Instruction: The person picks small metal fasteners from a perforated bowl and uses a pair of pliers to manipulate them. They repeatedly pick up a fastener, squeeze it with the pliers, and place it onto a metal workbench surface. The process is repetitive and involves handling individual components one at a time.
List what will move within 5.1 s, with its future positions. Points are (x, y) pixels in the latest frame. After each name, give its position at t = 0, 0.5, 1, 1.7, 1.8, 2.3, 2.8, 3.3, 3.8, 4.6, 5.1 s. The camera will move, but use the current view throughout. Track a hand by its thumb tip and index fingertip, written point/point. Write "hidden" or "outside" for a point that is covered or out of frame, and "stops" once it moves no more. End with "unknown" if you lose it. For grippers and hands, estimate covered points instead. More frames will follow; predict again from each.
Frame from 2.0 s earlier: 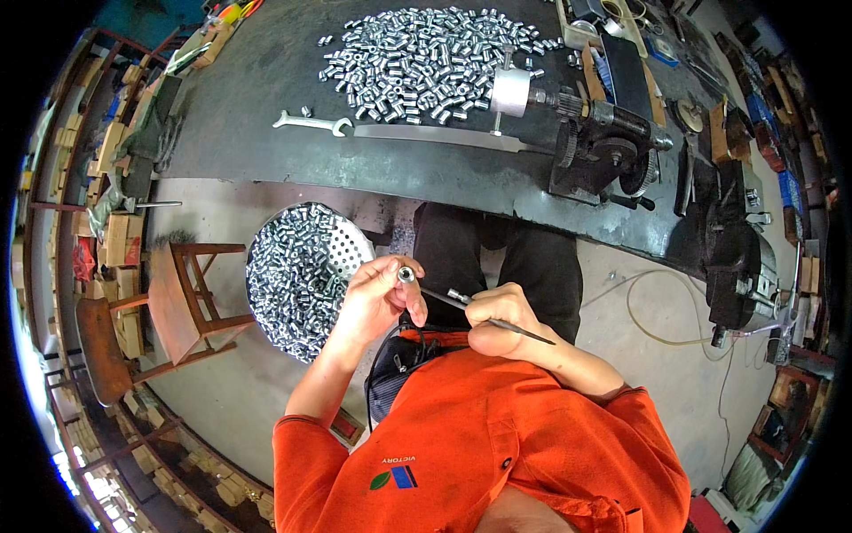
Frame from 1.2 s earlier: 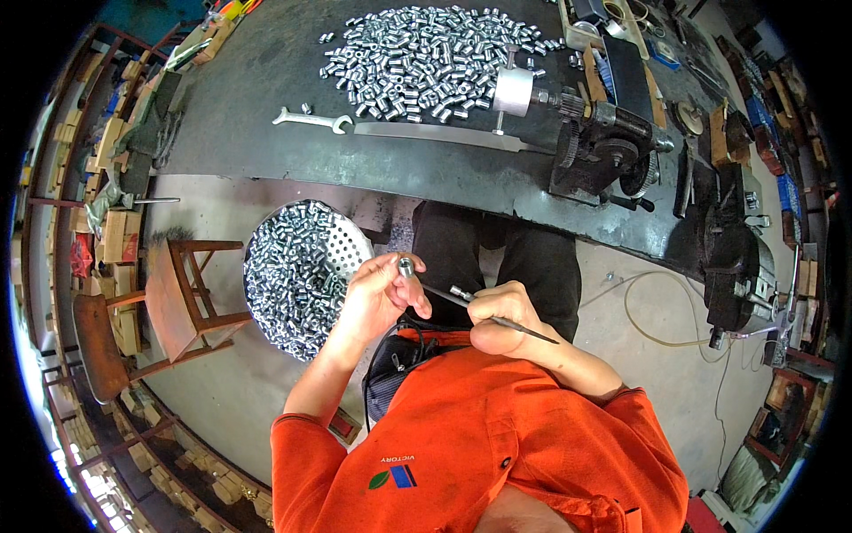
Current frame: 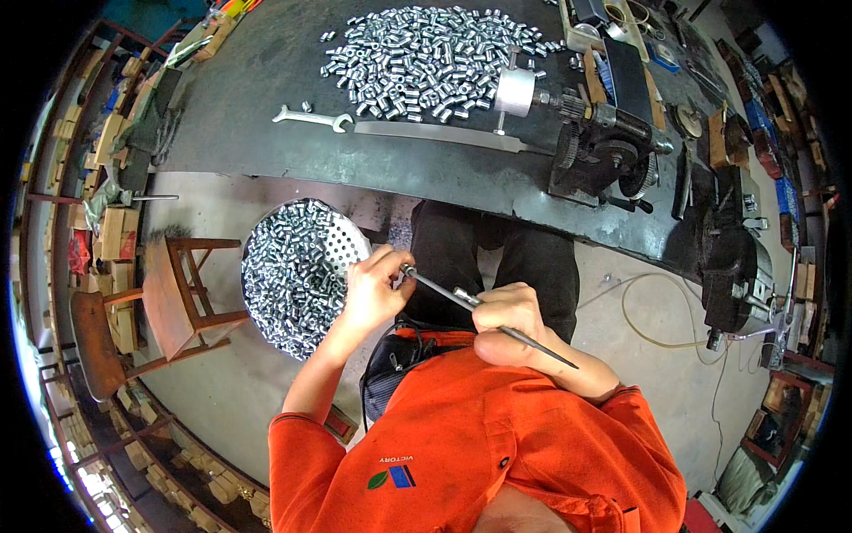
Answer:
thin metal hand file: (495, 324) (493, 318) (492, 321) (485, 322) (489, 323) (488, 320) (486, 321) (461, 315) (462, 324) (487, 317) (496, 303)
small steel plug: (463, 294) (478, 305) (471, 300) (463, 300) (467, 300) (468, 296) (462, 296) (438, 296) (439, 299) (460, 292) (472, 277)
small silver fastener: (407, 270) (388, 219) hidden hidden hidden hidden hidden hidden hidden hidden hidden
small silver fastener: hidden hidden hidden hidden hidden hidden (360, 272) (414, 282) (427, 295) (392, 267) (406, 267)
left hand: (406, 278)/(409, 263) (394, 224)/(388, 213) (383, 80)/(378, 65) (358, 279)/(360, 273) (359, 279)/(363, 274) (353, 276)/(363, 270) (362, 271)/(363, 262) (409, 293)/(415, 278) (425, 297)/(432, 291) (394, 274)/(396, 261) (409, 273)/(410, 261)
right hand: (474, 342)/(504, 329) (482, 343)/(515, 333) (481, 336)/(505, 332) (478, 336)/(500, 332) (480, 336)/(502, 332) (479, 335)/(501, 330) (476, 333)/(497, 328) (451, 326)/(469, 320) (450, 331)/(466, 326) (475, 337)/(502, 328) (482, 317)/(506, 314)

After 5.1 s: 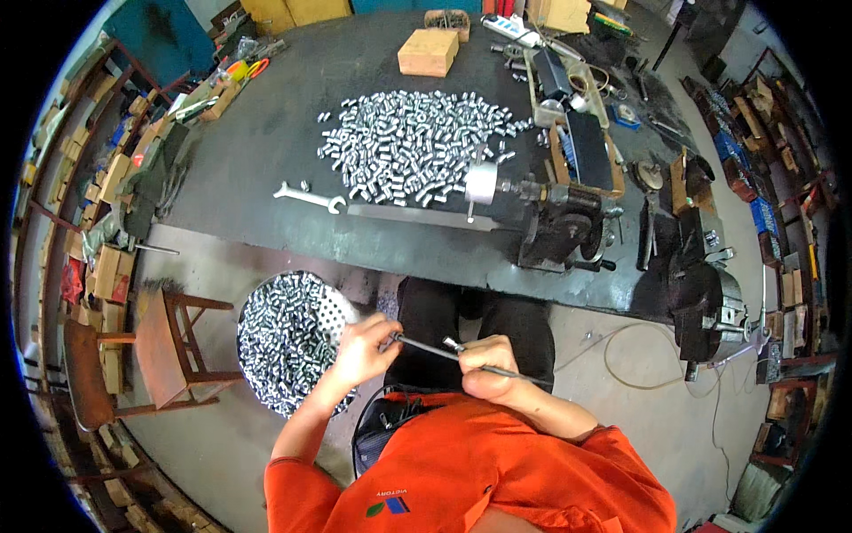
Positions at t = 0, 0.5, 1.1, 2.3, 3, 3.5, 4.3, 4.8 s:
thin metal hand file: (474, 364) (487, 350) (469, 369) (460, 381) (463, 377) (475, 377) (469, 378) (449, 377)
small steel plug: (451, 342) (477, 331) (449, 346) (437, 360) (439, 359) (457, 357) (449, 359) (419, 358)
small silver fastener: (394, 336) (405, 265) hidden hidden hidden hidden hidden hidden
small silver fastener: hidden hidden hidden hidden hidden hidden (335, 340) (387, 350)
left hand: (397, 342)/(398, 330) (409, 272)/(409, 255) (270, 285)/(249, 247) (377, 375)/(371, 347) (261, 360)/(246, 325) (270, 308)/(260, 293) (341, 337)/(338, 341) (393, 359)/(391, 344)
right hand: (462, 377)/(483, 373) (475, 368)/(499, 366) (458, 380)/(477, 378) (453, 394)/(472, 389) (456, 388)/(479, 386) (465, 383)/(486, 385) (461, 388)/(481, 385) (435, 389)/(453, 384)

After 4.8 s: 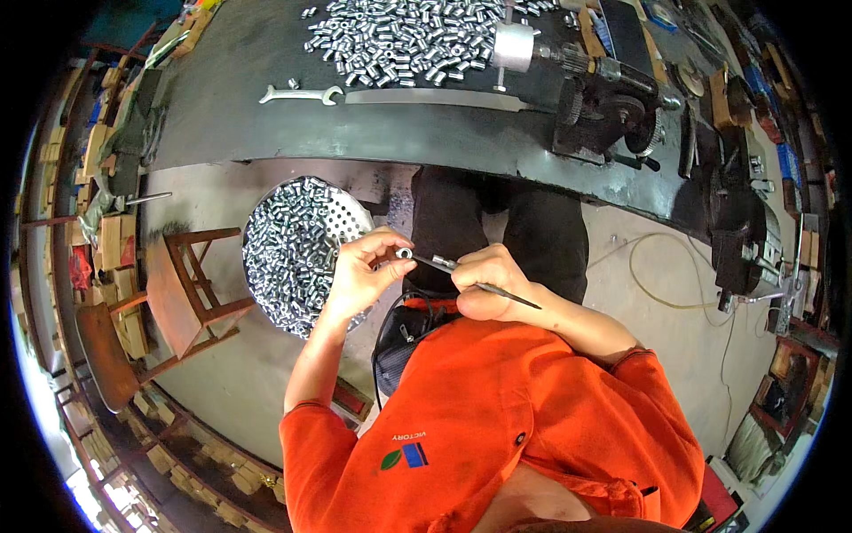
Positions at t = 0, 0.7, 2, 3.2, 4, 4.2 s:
thin metal hand file: (477, 282) (474, 281) (502, 287) (494, 284) (474, 289) (476, 288)
small steel plug: (442, 261) (450, 266) (476, 264) (468, 259) (448, 267) (450, 266)
small silver fastener: (403, 253) (434, 258) (403, 105) hidden hidden hidden
small silver fastener: hidden hidden hidden (352, 233) (436, 263) (439, 260)
left hand: (411, 264)/(408, 246) (441, 271)/(442, 254) (411, 110)/(404, 96) (358, 238)/(355, 231) (438, 264)/(441, 258) (441, 262)/(445, 256)
right hand: (462, 297)/(482, 291) (465, 298)/(480, 291) (489, 303)/(521, 295) (481, 297)/(505, 291) (464, 302)/(478, 294) (464, 299)/(477, 291)

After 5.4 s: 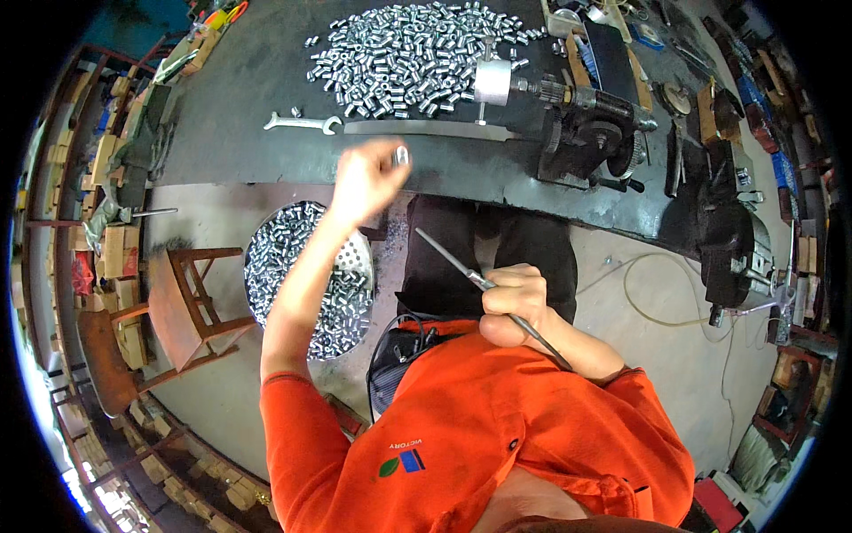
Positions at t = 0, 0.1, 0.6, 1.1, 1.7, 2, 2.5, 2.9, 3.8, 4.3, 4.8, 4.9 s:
thin metal hand file: (497, 300) (493, 296) (492, 295) (491, 287) (483, 294) (482, 294) (466, 293) (464, 294) (467, 296) (488, 296) (486, 287) (478, 285)
small steel plug: (475, 276) (470, 272) (462, 269) (467, 267) (460, 276) (459, 275) (436, 275) (437, 277) (443, 282) (462, 274) (455, 264) (446, 261)
small silver fastener: (401, 156) (389, 79) hidden hidden hidden hidden hidden hidden hidden hidden hidden hidden
small silver fastener: hidden hidden hidden hidden hidden (349, 270) (414, 267) (418, 272) (427, 275) (397, 254) (401, 254) (409, 256)
left hand: (403, 160)/(402, 146) (395, 99)/(389, 77) (454, 259)/(460, 257) (382, 243)/(387, 238) (360, 276)/(348, 274) (353, 272)/(350, 263) (413, 278)/(415, 261) (423, 287)/(427, 268) (429, 279)/(433, 270) (397, 262)/(400, 247) (402, 263)/(406, 249) (412, 264)/(415, 250)
right hand: (484, 318)/(513, 309) (481, 314)/(510, 306) (468, 295)/(489, 292) (481, 304)/(501, 297) (473, 306)/(497, 303) (472, 305)/(494, 303) (454, 310)/(473, 301) (453, 310)/(471, 303) (455, 309)/(475, 303) (478, 316)/(502, 307) (473, 308)/(494, 297) (462, 301)/(483, 291)

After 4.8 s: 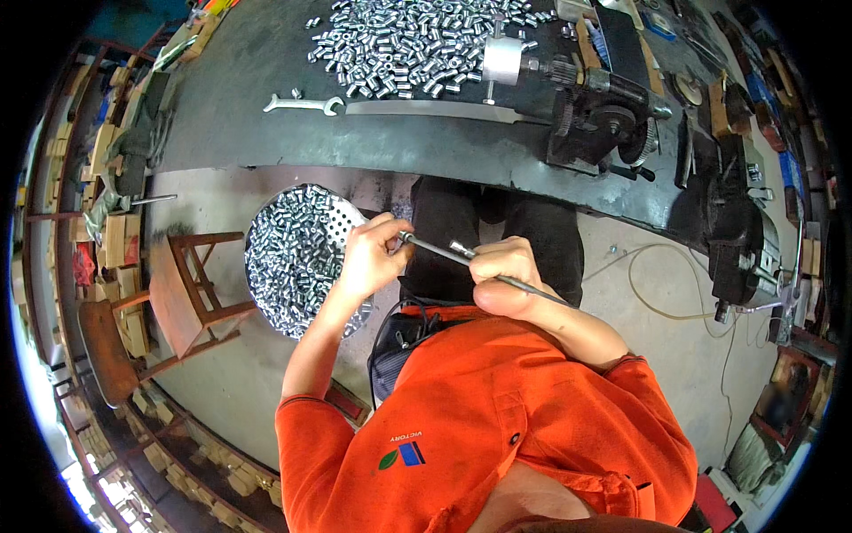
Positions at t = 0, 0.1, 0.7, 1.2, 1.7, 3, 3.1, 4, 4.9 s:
thin metal hand file: (491, 273) (483, 271) (506, 264) (509, 275) (496, 283) (470, 297) (470, 297) (477, 286) (710, 429)
small steel plug: (459, 248) (450, 245) (486, 238) (493, 251) (474, 259) (444, 271) (444, 271) (448, 266) hidden
small silver fastener: (403, 237) (412, 239) (420, 201) hidden hidden hidden hidden hidden hidden
small silver fastener: hidden hidden hidden hidden hidden (430, 267) (430, 266) (439, 262) (368, 198)
left hand: (405, 246)/(409, 232) (415, 248)/(418, 234) (423, 209)/(427, 193) (358, 113)/(355, 95) (360, 254)/(355, 251) (426, 267)/(433, 259) (427, 266)/(434, 259) (435, 256)/(443, 257) (360, 194)/(369, 195)
right hand: (477, 294)/(500, 283) (466, 287)/(488, 277) (490, 281)/(517, 275) (500, 287)/(521, 286) (486, 297)/(508, 293) (456, 308)/(471, 301) (456, 307)/(470, 300) (464, 295)/(482, 290) (719, 403)/(704, 392)

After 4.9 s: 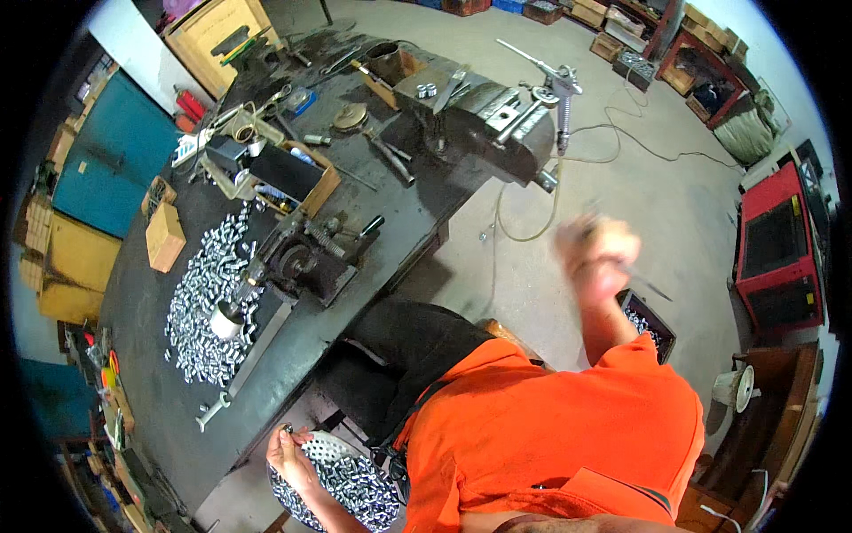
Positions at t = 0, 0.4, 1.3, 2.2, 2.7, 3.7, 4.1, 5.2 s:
thin metal hand file: (626, 270) (596, 134) hidden (434, 387) (428, 384) (413, 386) (398, 397) (376, 410)
small steel plug: hidden hidden hidden (410, 382) (400, 381) (390, 386) (373, 399) (348, 413)
small silver fastener: (288, 429) (289, 417) (304, 427) (335, 429) (345, 429) (345, 429) (329, 432) (339, 417)
silver air blow gun: (560, 87) (560, 87) (510, 274) (418, 419) (405, 412) (394, 414) (379, 422) (348, 392)
left hand: (281, 432)/(287, 426) (282, 419)/(290, 414) (303, 434)/(303, 412) (370, 413)/(368, 411) (334, 430)/(343, 425) (336, 423)/(345, 422) (322, 434)/(330, 427) (332, 418)/(341, 410)
right hand: (594, 257)/(584, 262) (586, 126)/(582, 134) (543, 260)/(549, 263) (433, 401)/(431, 398) (426, 401)/(436, 388) (417, 394)/(422, 390) (404, 408)/(406, 398) (374, 424)/(376, 412)

